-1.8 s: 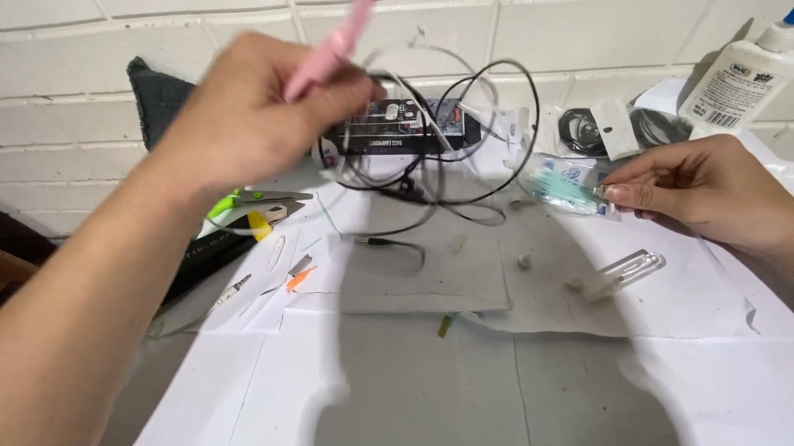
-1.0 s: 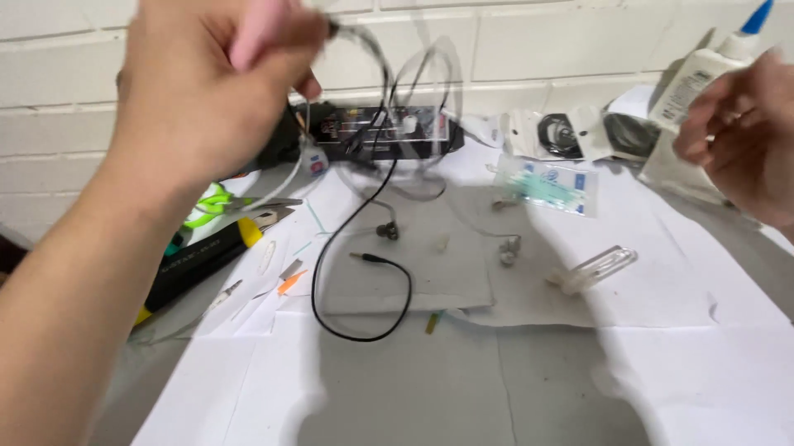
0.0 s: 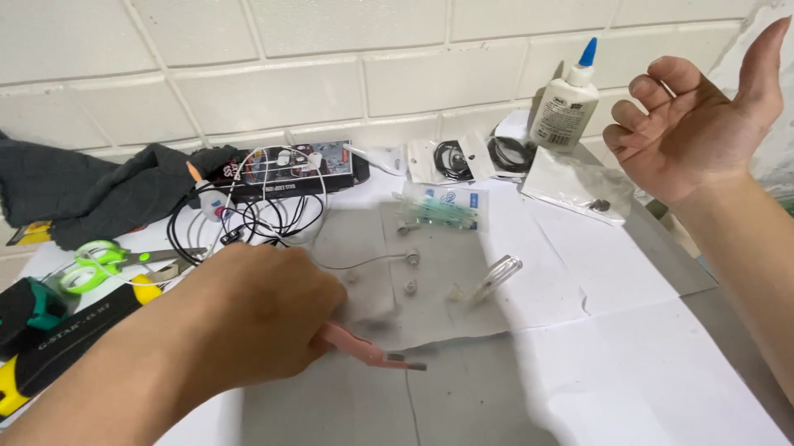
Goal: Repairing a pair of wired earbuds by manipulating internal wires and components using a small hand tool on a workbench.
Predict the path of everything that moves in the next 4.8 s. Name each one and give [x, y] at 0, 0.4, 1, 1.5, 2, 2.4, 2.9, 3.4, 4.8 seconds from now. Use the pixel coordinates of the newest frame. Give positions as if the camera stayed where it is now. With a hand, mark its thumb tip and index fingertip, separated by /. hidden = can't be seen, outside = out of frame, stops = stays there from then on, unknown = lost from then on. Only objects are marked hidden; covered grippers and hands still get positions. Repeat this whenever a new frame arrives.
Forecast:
pink hand tool: [360, 348] [316, 262] [307, 232] [314, 224] [306, 202] [330, 272] [343, 349] [354, 356] [355, 251]
clear packet of teal swabs: [443, 209] [443, 209] [443, 209] [443, 209] [443, 209] [426, 204] [439, 210] [454, 193] [472, 208]
small white paper sheet: [360, 285] [329, 238] [289, 240] [268, 245] [263, 324] [263, 324] [263, 324] [340, 303] [295, 301]
torn white paper sheet: [490, 287] [490, 287] [439, 293] [463, 258] [476, 282] stops
clear plastic tube: [493, 280] [493, 280] [493, 280] [493, 280] [493, 280] [493, 280] [481, 230] [499, 217] [545, 240]
left hand: [319, 322]/[288, 342] [260, 258]/[237, 280] [251, 228]/[250, 252] [274, 181]/[247, 207] [249, 210]/[287, 219] [334, 295]/[315, 290] [312, 376]/[299, 356] [315, 328]/[305, 355] [320, 244]/[342, 271]
right hand: [789, 31]/[665, 71] [664, 86]/[631, 81] [450, 357]/[408, 290] [457, 278]/[462, 279] [457, 264]/[452, 275] [457, 261]/[438, 214] [463, 239]/[457, 207] [492, 210]/[478, 180] [496, 215]/[497, 230]

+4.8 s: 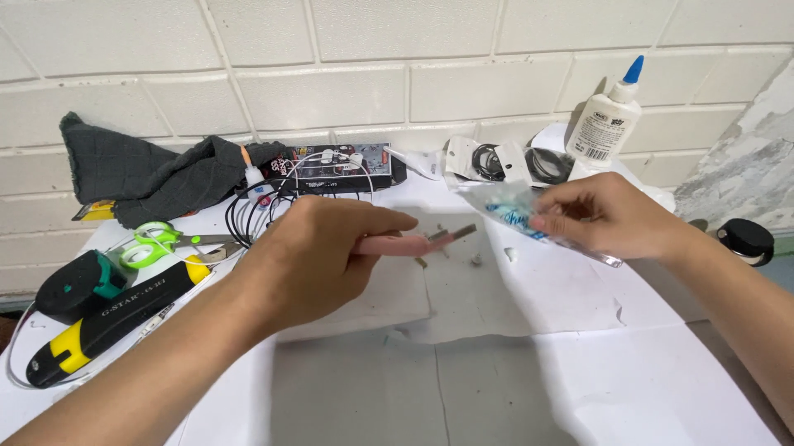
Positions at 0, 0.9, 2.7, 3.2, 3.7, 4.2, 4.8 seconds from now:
pink hand tool: [403, 245] [325, 244] [245, 196] [239, 249] [225, 212] [219, 223] [274, 178]
black wired earbuds: [258, 213] [258, 213] hidden hidden [324, 212] stops
white wired earbuds: [360, 180] [360, 180] [360, 180] [360, 180] [360, 180] [360, 180] [359, 206]
clear packet of teal swabs: [511, 214] [548, 148] [508, 221] stops
left hand: [371, 236]/[390, 264] [307, 265]/[315, 259] [230, 234]/[230, 226] [244, 295]/[208, 267] [178, 263]/[185, 241] [180, 271]/[182, 250] [280, 205]/[291, 224]
right hand: [535, 223]/[535, 238] [577, 155]/[568, 165] unknown

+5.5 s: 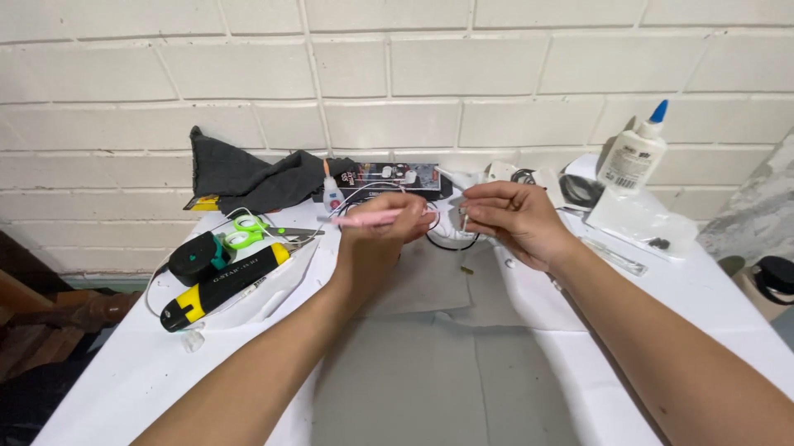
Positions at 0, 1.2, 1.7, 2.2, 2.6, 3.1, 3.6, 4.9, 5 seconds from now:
pink hand tool: [370, 218] [364, 223] [380, 229] [383, 232] [377, 226] [361, 219] [342, 220] [353, 224] [352, 226]
white wired earbuds: [447, 221] [448, 228] [452, 232] [452, 233] [451, 222] [448, 214] [404, 199] stops
left hand: [432, 203]/[428, 205] [405, 202]/[422, 205] [432, 226]/[442, 213] [434, 227]/[446, 210] [418, 213]/[438, 203] [390, 195]/[419, 195] [374, 189]/[389, 190] [384, 194]/[400, 192] [383, 194]/[399, 191]
right hand: [469, 213]/[466, 194] [468, 230]/[464, 215] [466, 235]/[460, 221] [456, 237]/[450, 220] [473, 233]/[476, 220] [425, 282]/[413, 282] [423, 252]/[410, 242] [400, 272]/[390, 270] [425, 250]/[412, 241]

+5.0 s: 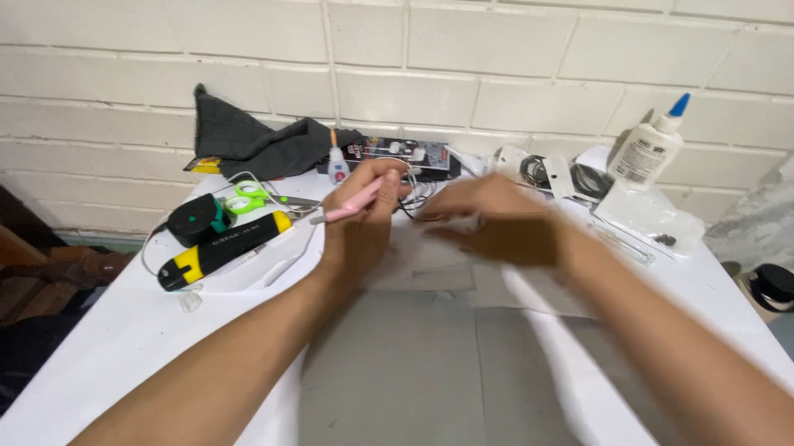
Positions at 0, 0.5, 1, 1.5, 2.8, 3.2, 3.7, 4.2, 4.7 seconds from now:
pink hand tool: [357, 201] [360, 196] [349, 201] [353, 201] [479, 245] [479, 240] [473, 238] [467, 232] [474, 236]
white wired earbuds: [411, 177] [409, 172] [407, 172] [413, 173] [527, 209] [524, 215] [521, 216] [510, 208] [514, 212]
small white earbud shell: hidden hidden hidden hidden [521, 198] [520, 204] [520, 206] [517, 215] [513, 215]
left hand: [393, 170]/[408, 169] [390, 170]/[403, 170] [383, 170]/[399, 168] [387, 170]/[401, 168] [516, 211]/[522, 185] [518, 224]/[524, 193] [524, 216]/[525, 192] [515, 212]/[510, 192] [512, 214]/[512, 197]

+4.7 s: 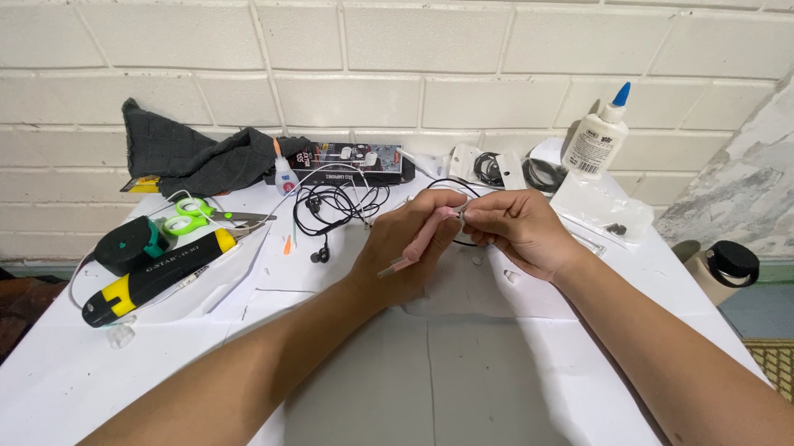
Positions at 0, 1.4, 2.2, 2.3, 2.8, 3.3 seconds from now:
pink hand tool: [422, 239] [412, 249] stops
left hand: [456, 214]/[458, 196] [445, 221]/[442, 222] [444, 220]/[443, 216] [445, 219]/[445, 216] [443, 221]/[442, 216] [428, 214]/[442, 225]

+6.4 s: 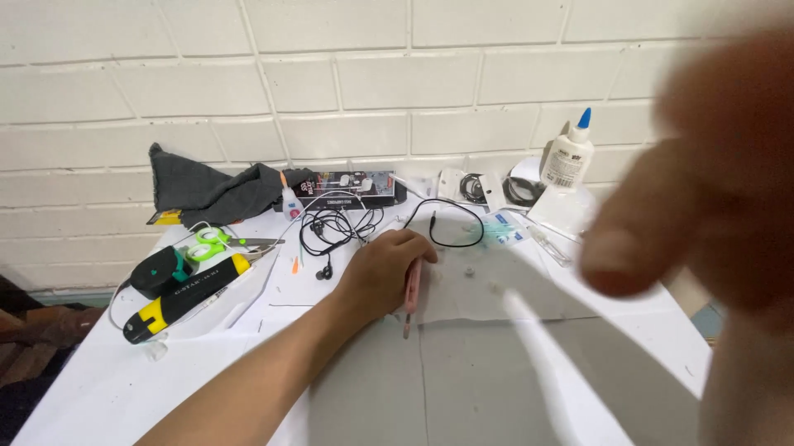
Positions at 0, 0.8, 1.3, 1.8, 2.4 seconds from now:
left hand: [420, 268]/[430, 260] [413, 260]/[432, 262] [416, 261]/[428, 262] [398, 263]/[424, 263] [434, 424]/[418, 398]

